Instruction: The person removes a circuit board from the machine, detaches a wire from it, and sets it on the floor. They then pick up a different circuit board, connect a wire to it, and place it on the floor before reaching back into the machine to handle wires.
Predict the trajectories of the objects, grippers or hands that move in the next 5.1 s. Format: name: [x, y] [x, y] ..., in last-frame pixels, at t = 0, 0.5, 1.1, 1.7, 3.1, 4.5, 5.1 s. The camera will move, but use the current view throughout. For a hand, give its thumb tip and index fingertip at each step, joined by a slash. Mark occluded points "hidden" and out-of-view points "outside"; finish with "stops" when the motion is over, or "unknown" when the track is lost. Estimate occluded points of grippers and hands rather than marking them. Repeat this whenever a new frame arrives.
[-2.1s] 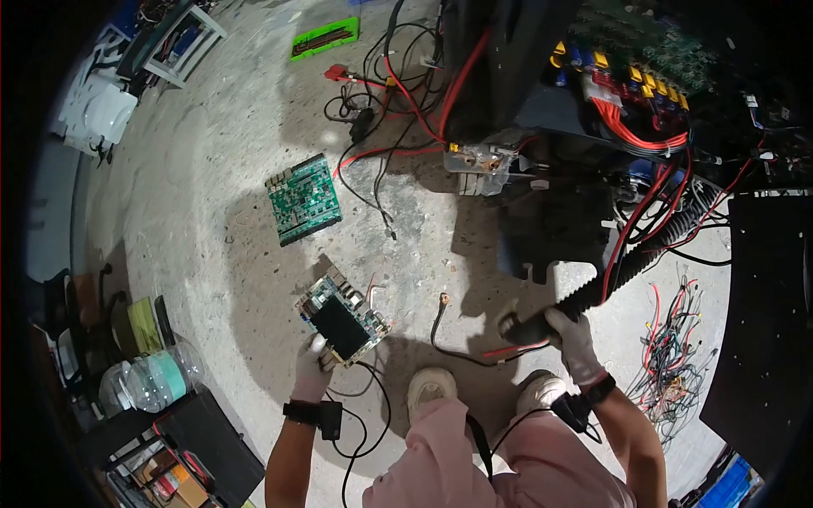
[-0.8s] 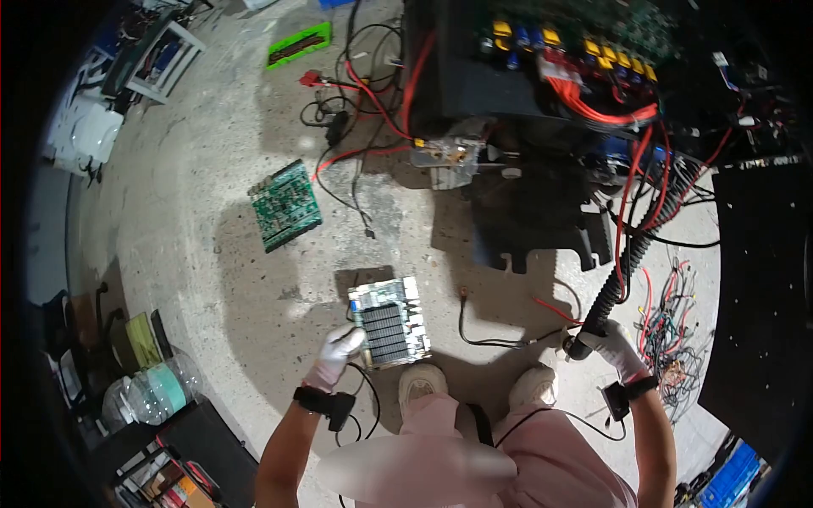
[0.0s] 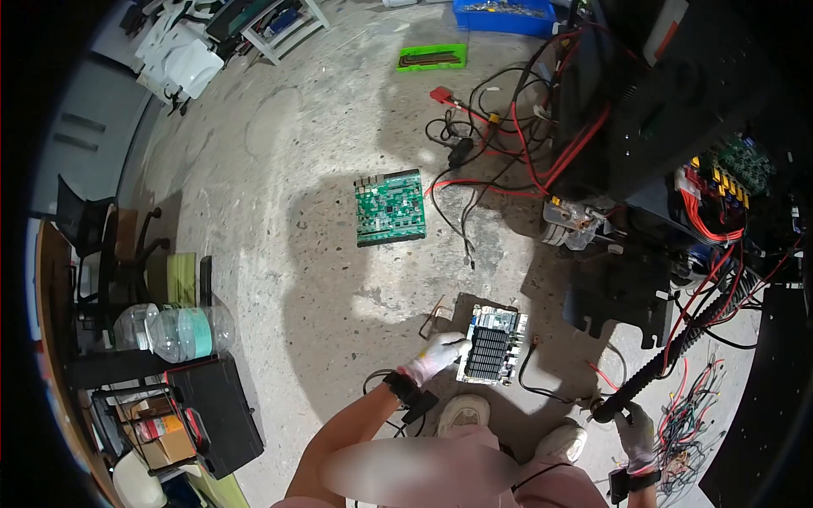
black corrugated hose: [667, 356] [667, 356] [668, 354] [666, 356] [702, 324] [716, 320] [716, 320]
left hand: [471, 346]/[474, 348] [443, 335]/[457, 338] [397, 308]/[411, 290] [310, 301]/[319, 285] [409, 313]/[419, 320] [710, 262]/[728, 218] [711, 245]/[711, 223]
right hand: [618, 416]/[626, 403] [620, 415]/[627, 406] [629, 409]/[632, 405] [626, 411]/[628, 404] [655, 402]/[646, 392] [752, 341]/[754, 324] [723, 309]/[728, 295]

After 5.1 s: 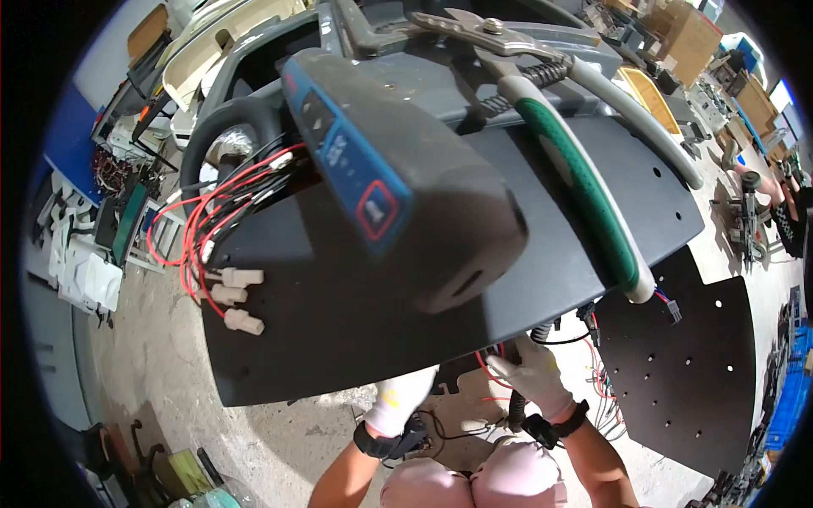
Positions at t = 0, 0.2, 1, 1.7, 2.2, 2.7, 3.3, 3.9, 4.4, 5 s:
left hand: [431, 346]/[427, 330] [435, 362]/[433, 331] [412, 351]/[421, 330] [409, 393]/[416, 363] [321, 388]/[325, 387] [225, 211]/[252, 206] [270, 264]/[279, 264] [211, 294]/[219, 276] [227, 325]/[231, 310] [426, 390]/[430, 379]
right hand: [493, 358]/[504, 337] [474, 346]/[484, 340] [531, 373]/[544, 366] [422, 83]/[404, 35] [206, 176]/[397, 118] [212, 170]/[429, 143] [338, 208]/[392, 118] unknown

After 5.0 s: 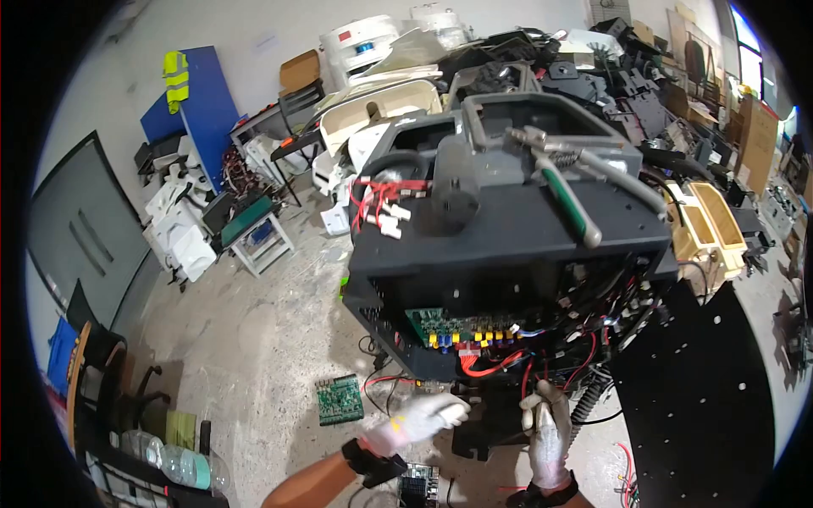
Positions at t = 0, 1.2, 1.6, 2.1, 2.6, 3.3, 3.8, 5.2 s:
long thin hex key: hidden [461, 418] [481, 401] [529, 355] [538, 353] [536, 368] [549, 371] [451, 362]
thin wire with yellow connector: hidden hidden hidden [484, 344] [484, 344] [484, 344] [505, 383] [484, 348]
left hand: [461, 413]/[467, 411] [462, 403]/[461, 403] [446, 368]/[415, 341] [444, 363]/[418, 338] [446, 365]/[423, 339] [484, 375]/[481, 364] [511, 387]/[512, 375] [455, 375]/[467, 353]
right hand: [545, 402]/[540, 385] [461, 442]/[465, 441] [484, 425]/[477, 426] [531, 371]/[518, 375] [545, 371]/[529, 378] [541, 393]/[531, 397] [547, 406]/[539, 408] [470, 382]/[475, 376]

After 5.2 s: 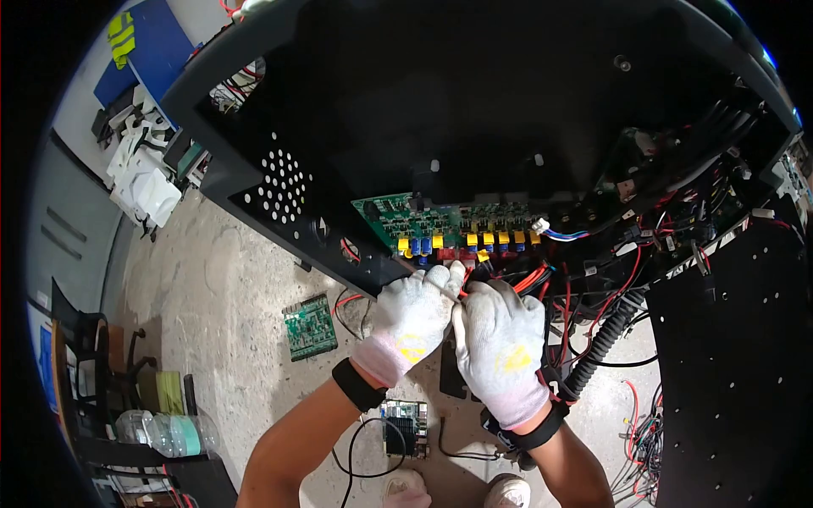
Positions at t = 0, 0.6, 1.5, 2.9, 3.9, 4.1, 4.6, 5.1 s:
long thin hex key: [432, 282] [466, 251] [457, 298] [437, 287] [451, 315] [451, 314] [449, 308] [443, 321]
red wire bundle with white connector: [465, 286] [465, 290] [465, 291] [467, 292] [479, 312] [480, 313] [482, 310] [482, 317]
left hand: [440, 299]/[455, 265] [435, 297]/[456, 267] [446, 284]/[451, 264] [454, 292]/[462, 278] [457, 328]/[466, 296] stops
right hand: [463, 314]/[471, 305] [480, 293]/[482, 290] [475, 323]/[477, 311] [464, 320]/[472, 315] [476, 346]/[481, 339] [476, 347]/[481, 341] [477, 344]/[480, 335] [480, 348]/[482, 344]

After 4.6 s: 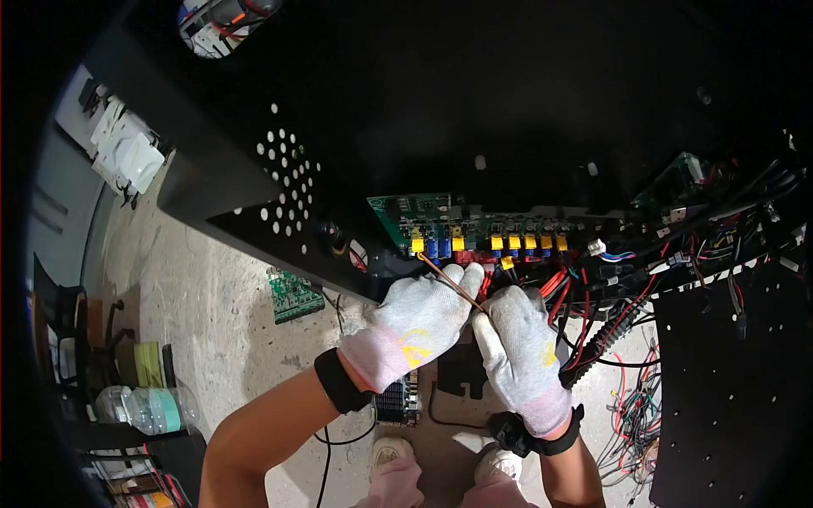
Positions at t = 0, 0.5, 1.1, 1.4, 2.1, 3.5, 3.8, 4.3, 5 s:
long thin hex key: [450, 282] [442, 296] [432, 303] [426, 308] [426, 340] [508, 393] [506, 392] [591, 374] [607, 341]
red wire bundle with white connector: [485, 286] [485, 294] [487, 292] [490, 288] [489, 289] [523, 343] [535, 373] [558, 356] [558, 356]
left hand: [447, 304]/[470, 267] [453, 307]/[470, 266] [455, 308]/[476, 268] [456, 312]/[473, 273] [454, 316]/[478, 273] [478, 290]/[485, 277] [481, 359]/[517, 334] [540, 363]/[539, 328] [544, 328]/[546, 311]
right hand: [479, 324]/[484, 315] [482, 329]/[484, 324] [481, 342]/[491, 326] [495, 330]/[495, 293] [487, 350]/[482, 326] [557, 334]/[551, 327] [583, 342]/[576, 333] [592, 406]/[590, 395] [608, 388]/[578, 398]

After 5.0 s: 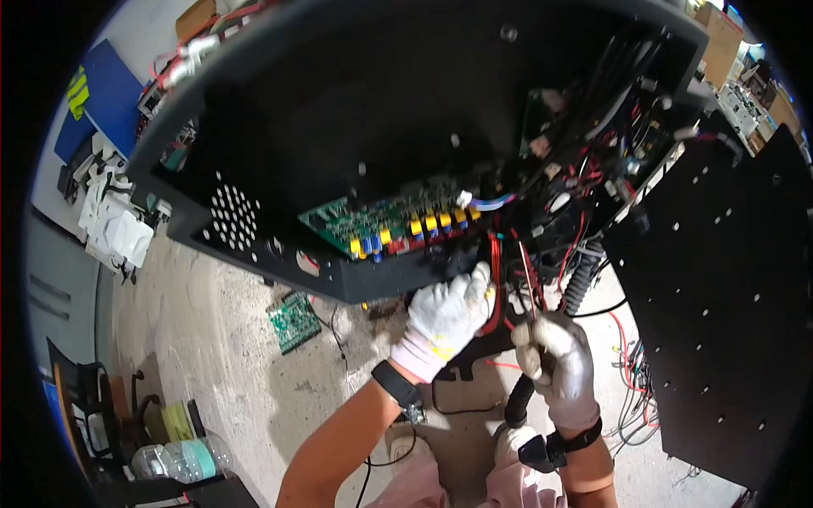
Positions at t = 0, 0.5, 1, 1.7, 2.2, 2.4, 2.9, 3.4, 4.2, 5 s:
long thin hex key: [528, 279] [509, 303] hidden hidden hidden [596, 256] [555, 253] [534, 196] [564, 251] hidden
red wire bundle with white connector: [494, 305] [494, 305] [496, 270] [523, 258] [532, 244] [533, 243] [522, 247] [513, 228] [541, 275] [491, 294]
left hand: [484, 288]/[480, 272] [459, 288]/[462, 268] [497, 298]/[492, 288] [531, 287]/[519, 284] [561, 269]/[547, 271] [557, 269]/[546, 273] [544, 326]/[531, 295] [550, 325]/[549, 304] [511, 309]/[530, 261] [452, 298]/[464, 275]
right hand: [543, 322]/[519, 338] [527, 313]/[505, 332] [521, 274]/[502, 296] [554, 312]/[542, 303] [583, 283]/[569, 280] [585, 296]/[571, 285] [541, 309]/[536, 308] [541, 227]/[546, 218] [558, 291]/[552, 291] [501, 294]/[482, 307]

